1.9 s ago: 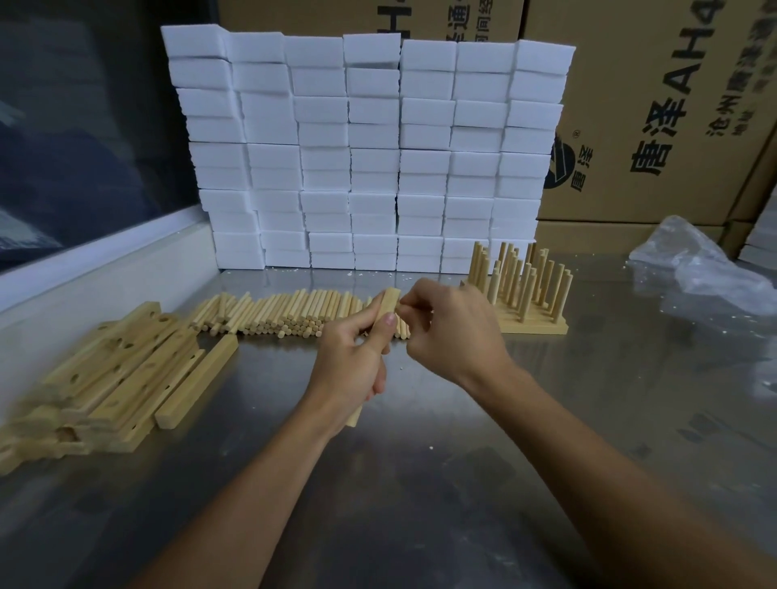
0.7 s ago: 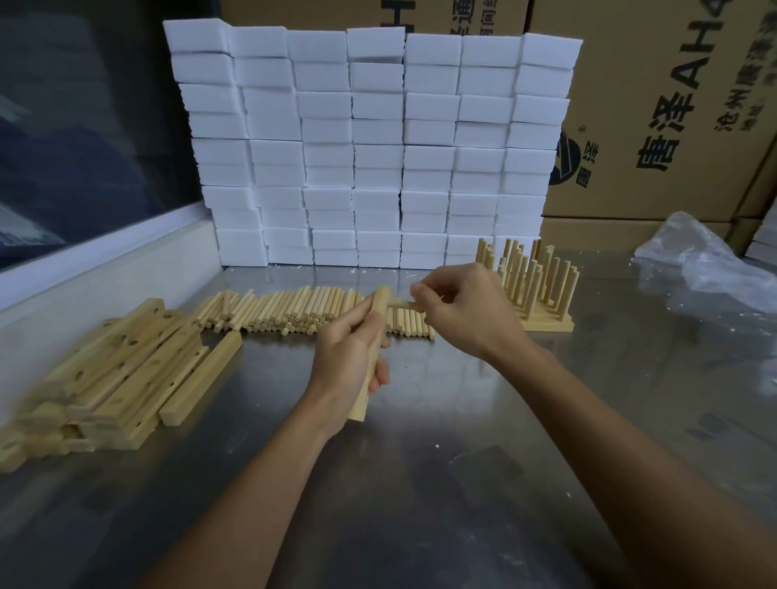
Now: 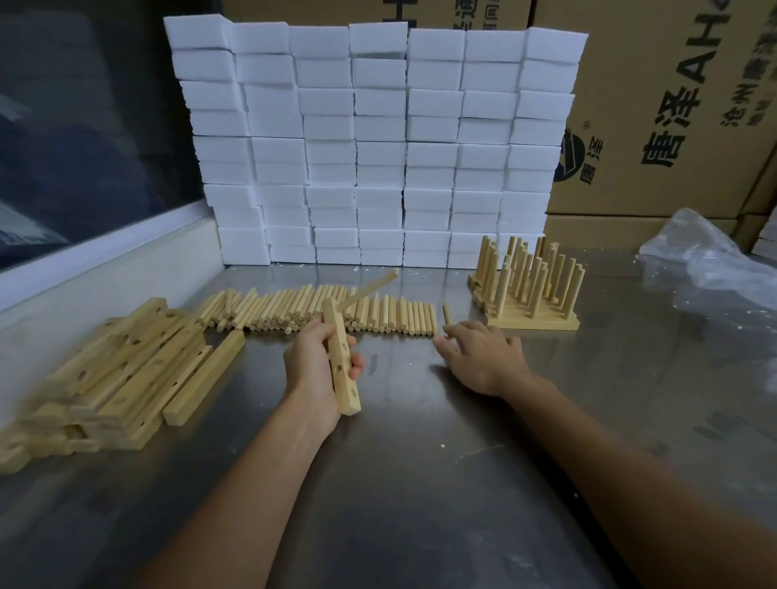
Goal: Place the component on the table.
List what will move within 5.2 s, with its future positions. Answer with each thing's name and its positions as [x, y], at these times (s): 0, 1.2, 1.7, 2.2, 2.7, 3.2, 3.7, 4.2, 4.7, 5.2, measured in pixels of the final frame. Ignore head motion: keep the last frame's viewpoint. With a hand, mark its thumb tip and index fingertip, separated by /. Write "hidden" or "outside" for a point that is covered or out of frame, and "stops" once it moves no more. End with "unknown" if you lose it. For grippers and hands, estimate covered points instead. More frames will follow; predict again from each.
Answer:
wooden bar with holes: [340, 357] [338, 357] [338, 356] [339, 357] [338, 356] [345, 344] [354, 345] [366, 346] [369, 341] [372, 333]
thin wooden dowel: [368, 289] [367, 290] [366, 289] [368, 289] [366, 288] [381, 280] [401, 284] [419, 296] [417, 296] [426, 288]
thin wooden dowel: [448, 319] [455, 286] [451, 291] [453, 289] [428, 306] [392, 326] [392, 337] [402, 337] [405, 334] [408, 330]
left hand: [334, 330]/[334, 312] [333, 328]/[340, 312] [332, 328]/[339, 310] [333, 329]/[339, 308] [331, 328]/[337, 308] [347, 308]/[359, 311] [356, 309]/[371, 309] [371, 307]/[378, 297] [370, 302]/[377, 285] [371, 294]/[375, 269]
right hand: [436, 336]/[441, 332] [448, 258]/[439, 261] [460, 289]/[441, 260] [442, 293]/[427, 291] [411, 297]/[404, 300] [372, 324]/[378, 328] [367, 337]/[365, 331] [384, 335]/[382, 341] [383, 327]/[389, 341] [388, 321]/[394, 340]

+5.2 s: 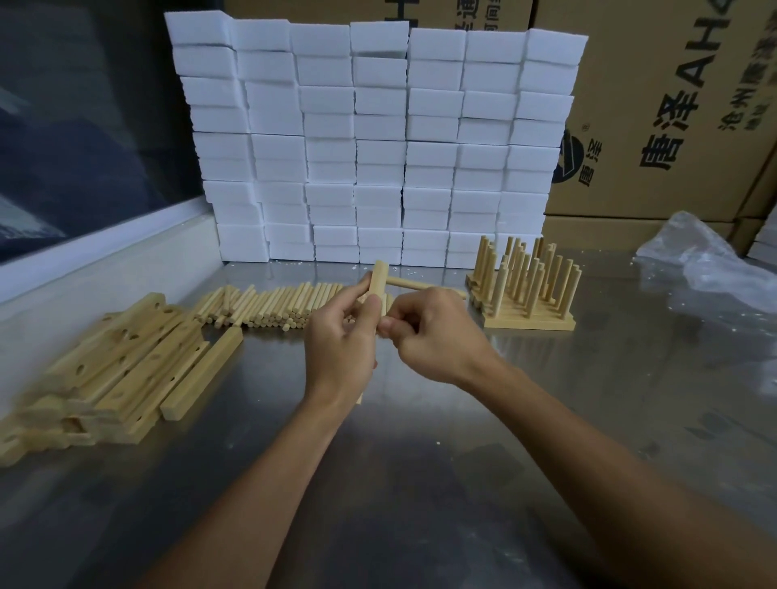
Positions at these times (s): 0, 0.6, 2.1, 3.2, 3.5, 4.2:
wooden bar with holes: [369, 330] [342, 335] [318, 333] stops
thin wooden dowel: [424, 287] [383, 279] [335, 273] [335, 274] [335, 274] [343, 273]
thin wooden dowel: [406, 328] [378, 322] [347, 299] [346, 302] [347, 302] [354, 301]
thin wooden dowel: hidden hidden [456, 314] [429, 293] [420, 290] [406, 297]
left hand: [369, 292]/[374, 267] [335, 297]/[330, 281] [308, 316]/[313, 302] [307, 314]/[313, 300] [307, 314]/[314, 299] [313, 311]/[318, 298]
right hand: [386, 319]/[391, 338] [384, 310]/[387, 314] [462, 318]/[465, 303] [443, 247]/[437, 267] [426, 304]/[423, 308] [392, 291]/[388, 301]

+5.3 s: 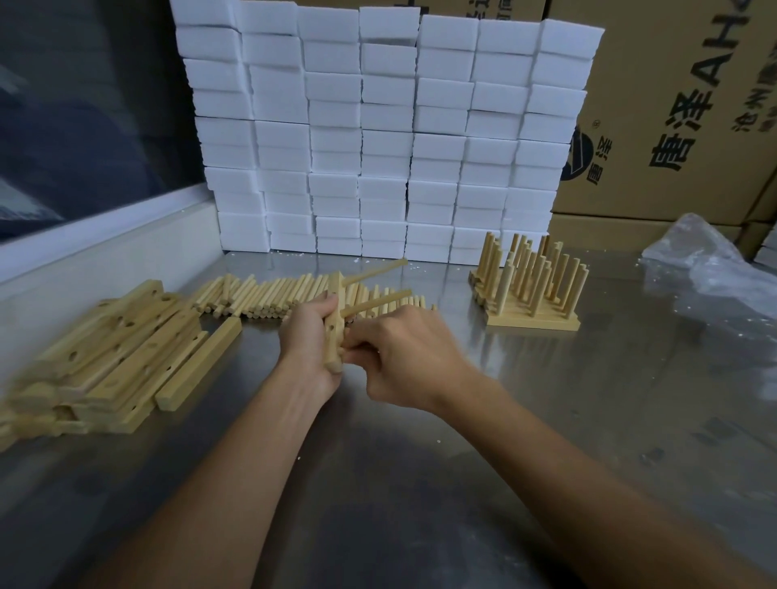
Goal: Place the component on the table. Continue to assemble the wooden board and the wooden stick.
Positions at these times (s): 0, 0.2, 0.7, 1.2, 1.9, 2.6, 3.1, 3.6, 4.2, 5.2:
wooden bar with holes: [335, 323] [341, 322] [346, 319] [352, 312] [339, 309] [361, 307] [371, 315] [426, 331] [524, 339] [537, 326]
thin wooden dowel: [375, 272] [384, 275] [389, 273] [396, 265] [379, 258] [366, 245] [350, 260] [399, 286] [493, 303] [507, 292]
thin wooden dowel: [376, 302] [386, 307] [385, 307] [389, 307] [383, 298] [393, 276] [391, 277] [440, 288] [534, 307] [547, 295]
thin wooden dowel: [368, 352] [373, 352] [377, 346] [383, 348] [378, 340] [425, 309] [429, 293] [478, 286] [577, 309] [583, 299]
left hand: [340, 300]/[342, 292] [346, 300]/[347, 287] [350, 299]/[345, 284] [352, 288]/[346, 266] [341, 284]/[345, 262] [350, 295]/[351, 286] [365, 319]/[352, 297] [396, 324]/[376, 308] [368, 318]/[365, 315] [286, 334]/[265, 321]
right hand: [356, 352]/[354, 355] [366, 362]/[362, 363] [362, 350]/[358, 358] [361, 347]/[376, 363] [357, 323]/[372, 350] [401, 313]/[415, 300] [397, 316]/[402, 300] [449, 329]/[442, 320] [528, 340]/[524, 339] [504, 332]/[507, 331]

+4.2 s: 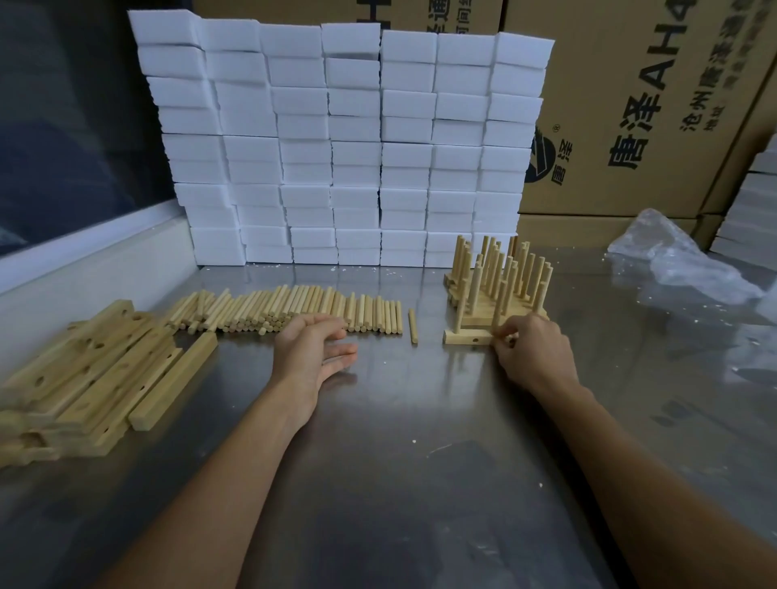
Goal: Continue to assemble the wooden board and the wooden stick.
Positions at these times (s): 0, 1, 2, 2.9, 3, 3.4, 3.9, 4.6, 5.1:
wooden bar with holes: [492, 338] [502, 324] stops
wooden bar with holes: [176, 380] [172, 383] [326, 347] [327, 347] [326, 348] [345, 351] [358, 356] [365, 361] [367, 361]
thin wooden dowel: [461, 305] [473, 294] stops
thin wooden dowel: [413, 327] [413, 327] [410, 324] [466, 295] [457, 297] [422, 311] [409, 321] [416, 322] [422, 323]
left hand: [342, 326]/[339, 323] [262, 346]/[241, 334] [336, 310]/[335, 293] [328, 309]/[348, 311] [331, 303]/[349, 310] [353, 300]/[367, 315] [365, 308]/[382, 306] [378, 310]/[391, 291] [385, 320]/[392, 297]
right hand: [499, 338]/[496, 337] [476, 331]/[479, 330] [390, 346]/[398, 340] [455, 291]/[466, 273] [443, 293]/[447, 273] [409, 306]/[412, 301] [393, 317]/[393, 306] [415, 324]/[412, 325] [410, 326]/[406, 334]

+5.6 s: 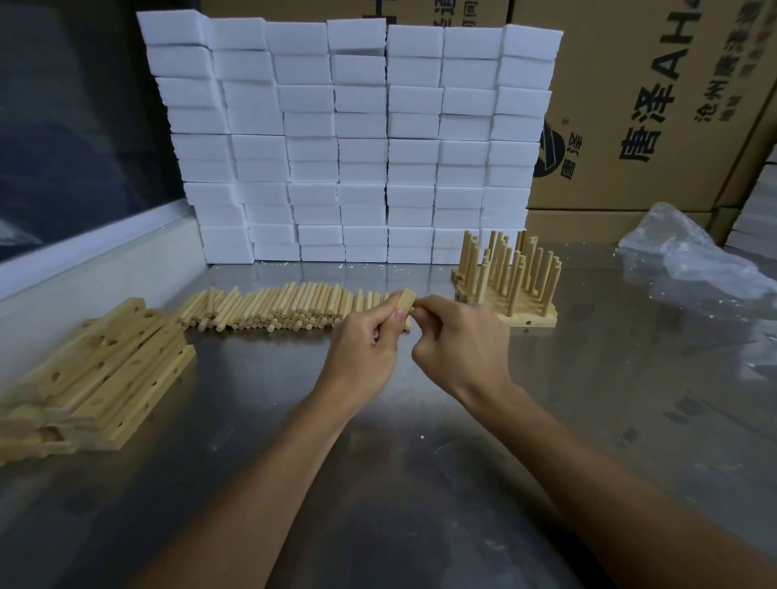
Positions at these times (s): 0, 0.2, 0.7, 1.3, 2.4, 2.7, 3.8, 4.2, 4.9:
wooden bar with holes: [376, 350] [378, 351] [380, 351] [344, 350] [328, 353] stops
thin wooden dowel: [430, 315] [433, 318] [439, 318] [375, 287] [342, 285] stops
thin wooden dowel: hidden hidden hidden [408, 314] [433, 319] [432, 328] [422, 294] [420, 287] [413, 299]
left hand: [398, 306]/[404, 283] [401, 312]/[404, 286] [403, 314]/[404, 286] [336, 311]/[349, 316] [322, 318]/[332, 324] [321, 318]/[332, 323] [336, 311]/[336, 318] [328, 310]/[332, 318] [316, 305]/[333, 319]
right hand: [423, 307]/[416, 316] [425, 310]/[422, 326] [427, 311]/[425, 331] [436, 304]/[430, 312] [440, 319]/[441, 302] [450, 310]/[441, 311] [415, 276]/[404, 313] [411, 281]/[406, 299] [394, 291]/[395, 298]

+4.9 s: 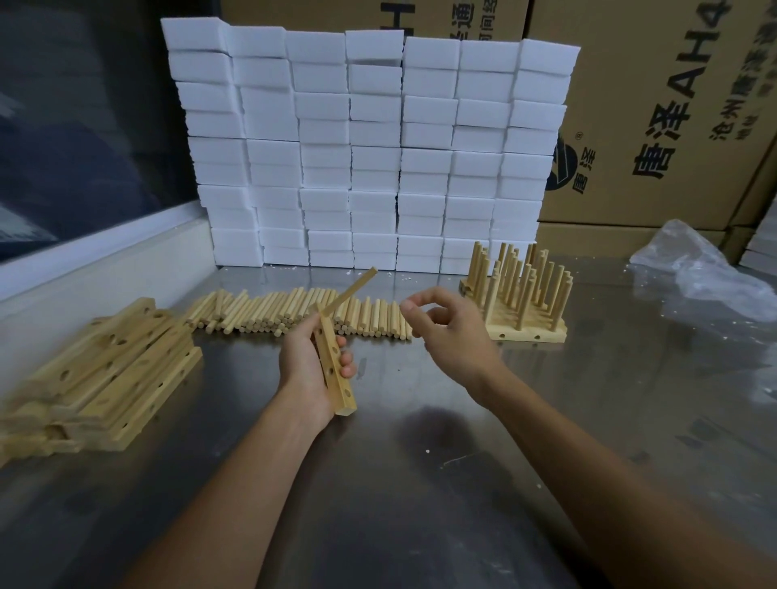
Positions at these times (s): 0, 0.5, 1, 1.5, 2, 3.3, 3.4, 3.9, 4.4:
wooden bar with holes: [333, 361] [346, 353] [350, 355] [352, 355] [353, 358] [319, 361] stops
thin wooden dowel: [350, 291] [370, 283] [396, 296] [402, 300] [401, 303] [319, 288] stops
thin wooden dowel: [422, 310] [378, 347] [381, 347] [386, 348] [386, 352] [334, 319] stops
thin wooden dowel: hidden hidden hidden hidden hidden [409, 324] [411, 323] [432, 331] [453, 278]
left hand: [325, 312]/[341, 327] [338, 310]/[360, 315] [350, 312]/[369, 317] [353, 311]/[368, 325] [352, 317]/[365, 328] [307, 329]/[328, 330] stops
right hand: [404, 301]/[404, 308] [353, 345]/[354, 339] [370, 348]/[363, 346] [371, 350]/[369, 354] [379, 358]/[366, 365] [392, 339]/[403, 329] [394, 339]/[405, 336] [435, 336]/[446, 347] [448, 259]/[441, 253]

